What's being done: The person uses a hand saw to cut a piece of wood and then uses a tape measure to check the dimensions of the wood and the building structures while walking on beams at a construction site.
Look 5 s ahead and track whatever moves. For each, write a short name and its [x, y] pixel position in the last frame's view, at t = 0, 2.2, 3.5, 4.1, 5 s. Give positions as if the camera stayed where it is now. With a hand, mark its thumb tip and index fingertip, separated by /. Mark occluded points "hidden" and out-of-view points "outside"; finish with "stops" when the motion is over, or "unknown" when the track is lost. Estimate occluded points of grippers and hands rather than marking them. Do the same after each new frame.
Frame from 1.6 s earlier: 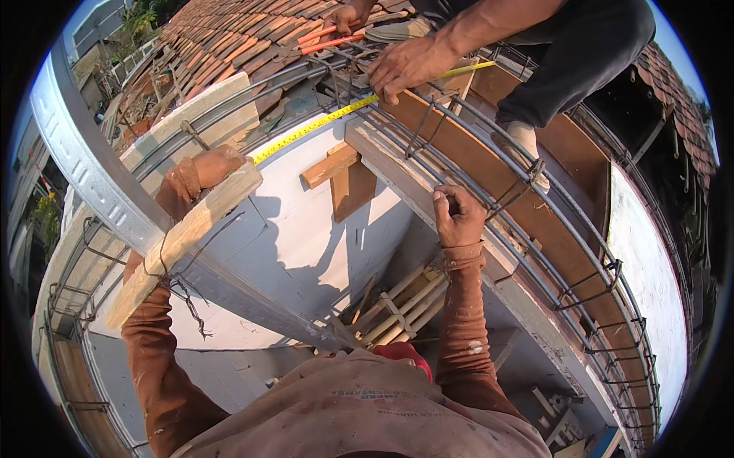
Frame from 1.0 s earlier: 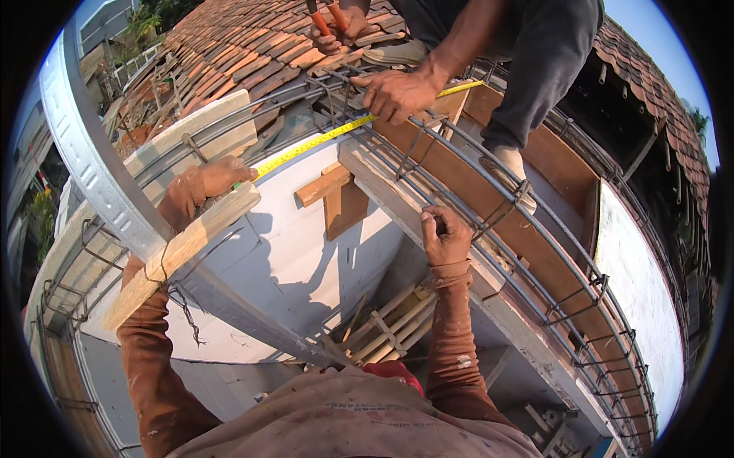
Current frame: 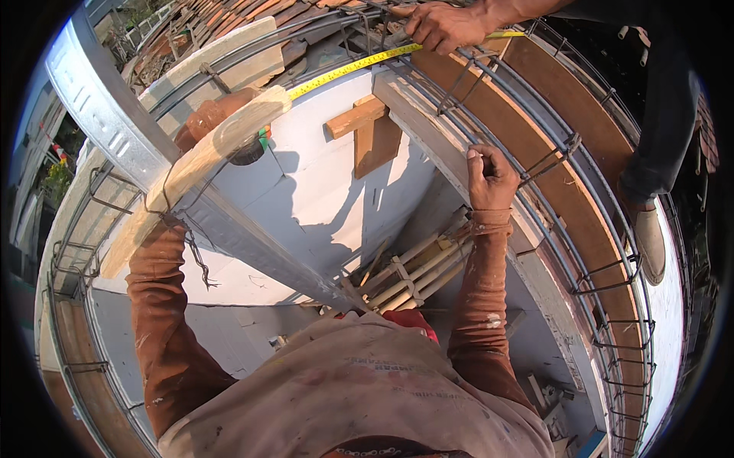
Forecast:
green and black tape measure: [248, 147] [230, 141] [254, 175] [278, 188] [260, 269]
left hand: [264, 109]/[257, 125] [259, 105]/[251, 126] [277, 142]/[275, 157] [298, 152]/[302, 162] [275, 229]/[278, 239]

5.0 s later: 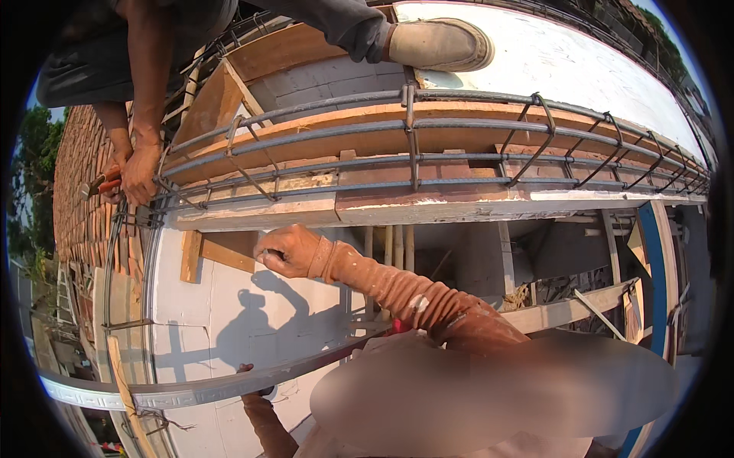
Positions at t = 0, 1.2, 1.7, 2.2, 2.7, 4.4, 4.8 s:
green and black tape measure: [264, 389] hidden hidden hidden [437, 300] [415, 264] [445, 266]
left hand: [244, 358]/[253, 361] [458, 272]/[452, 272] [476, 279]/[473, 274] [449, 296]/[452, 289] [437, 302]/[444, 295] [424, 271]/[420, 271] [452, 267]/[443, 269]
right hand: [273, 256]/[268, 253] [459, 386]/[458, 390] [583, 393]/[585, 395] [653, 412]/[652, 411] [652, 414]/[652, 411] unknown

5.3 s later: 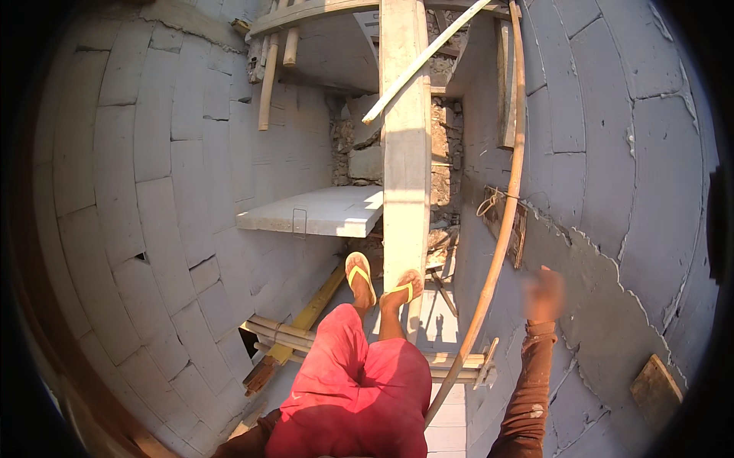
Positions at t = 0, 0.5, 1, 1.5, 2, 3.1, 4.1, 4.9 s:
green and black tape measure: hidden hidden hidden [260, 250] [206, 118] [167, 44] outside outside
left hand: [317, 358]/[327, 357] [356, 254]/[364, 255] [298, 322]/[308, 327] [286, 241]/[296, 250] [217, 124]/[224, 133] [173, 45]/[172, 52] outside outside
right hand: [533, 284]/[545, 268] [573, 222]/[583, 204] [630, 208]/[632, 201] [626, 230]/[628, 226] [609, 225]/[609, 225] [368, 31]/[386, 38] [352, 25]/[372, 25] outside

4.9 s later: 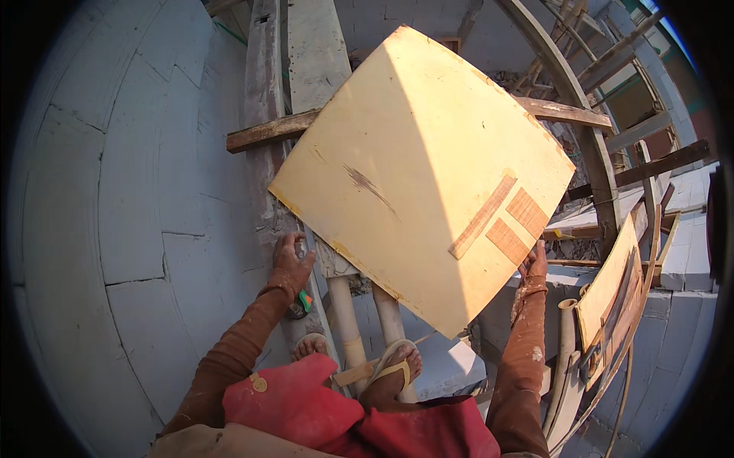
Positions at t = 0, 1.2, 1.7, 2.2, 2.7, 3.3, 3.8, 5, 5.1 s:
large square plywood sheet: [427, 177] [520, 145] [324, 201] [347, 206] [364, 203] [342, 205] [322, 200] [342, 193] [329, 188]
left hand: [311, 255]/[301, 237] [317, 125]/[329, 120] [202, 156]/[236, 141] [233, 227]/[239, 226] [239, 223]/[246, 219] [233, 227]/[232, 223] [223, 212]/[216, 206] [214, 201]/[211, 196] [198, 195]/[195, 190]
right hand: [540, 243]/[533, 240] [635, 286]/[637, 270] [468, 273]/[466, 270] [384, 308]/[371, 299] [358, 343]/[350, 332] [320, 327]/[310, 301] [322, 357]/[304, 328] [477, 196]/[476, 196] [459, 187]/[447, 198]

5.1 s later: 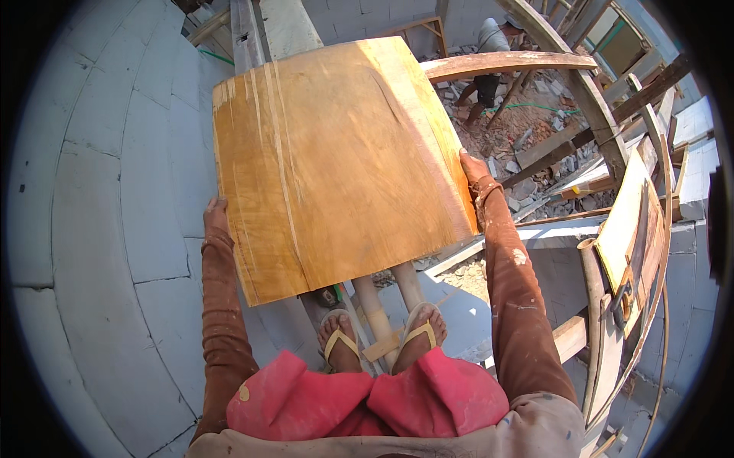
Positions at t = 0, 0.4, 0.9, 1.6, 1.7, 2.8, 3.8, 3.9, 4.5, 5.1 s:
large square plywood sheet: [338, 166] [322, 148] [328, 142] [385, 148] [380, 151] [365, 155] [221, 89] [288, 88] [274, 48] [304, 122]
left hand: [221, 194]/[218, 191] [191, 150]/[193, 146] [202, 166]/[210, 164] [328, 271]/[341, 268] [340, 323]/[351, 321] [324, 281]/[352, 281] unknown
right hand: [462, 146]/[455, 160] [448, 179]/[440, 183] [449, 210]/[441, 199] [440, 220]/[439, 212] [433, 219]/[433, 213] [488, 108]/[501, 106] [373, 175]/[365, 193] [384, 174]/[378, 194] [354, 177]/[357, 176] [564, 119]/[502, 90]

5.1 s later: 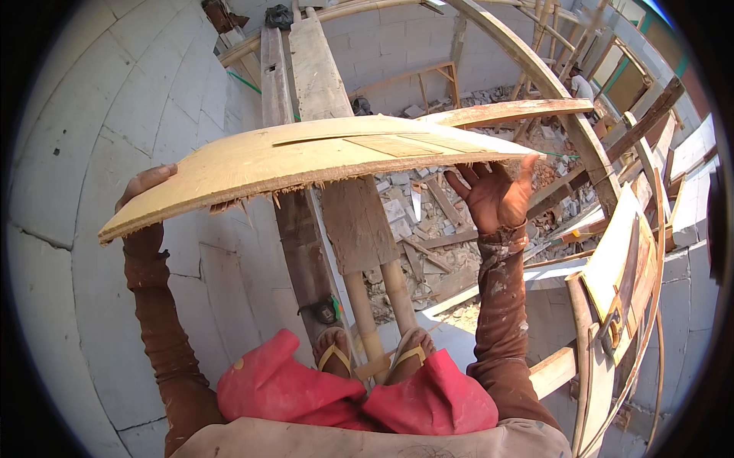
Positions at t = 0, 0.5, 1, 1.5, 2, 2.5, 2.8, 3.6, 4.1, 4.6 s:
green and black tape measure: [327, 311] [327, 311] [327, 311] [327, 311] [334, 312] [329, 312] [332, 311] [383, 301] [449, 256] [436, 277]
large square plywood sheet: [321, 155] [347, 218] [360, 199] [362, 212] [368, 184] [358, 193] stops
left hand: [158, 184]/[163, 173] [221, 282]/[232, 270] [244, 240]/[258, 242] [268, 234]/[270, 234] [293, 261]/[288, 248] [337, 291]/[350, 290] [332, 299]/[344, 287] [299, 284]/[296, 279] [280, 280]/[278, 277] [261, 268]/[257, 263]
right hand: [539, 160]/[486, 137] [456, 237]/[449, 209] [442, 248]/[440, 229] [357, 311]/[352, 290] [343, 325]/[333, 296] [334, 312]/[333, 283] [330, 328]/[337, 294] [392, 312]/[372, 283] [463, 261]/[443, 247] [447, 288]/[428, 264]

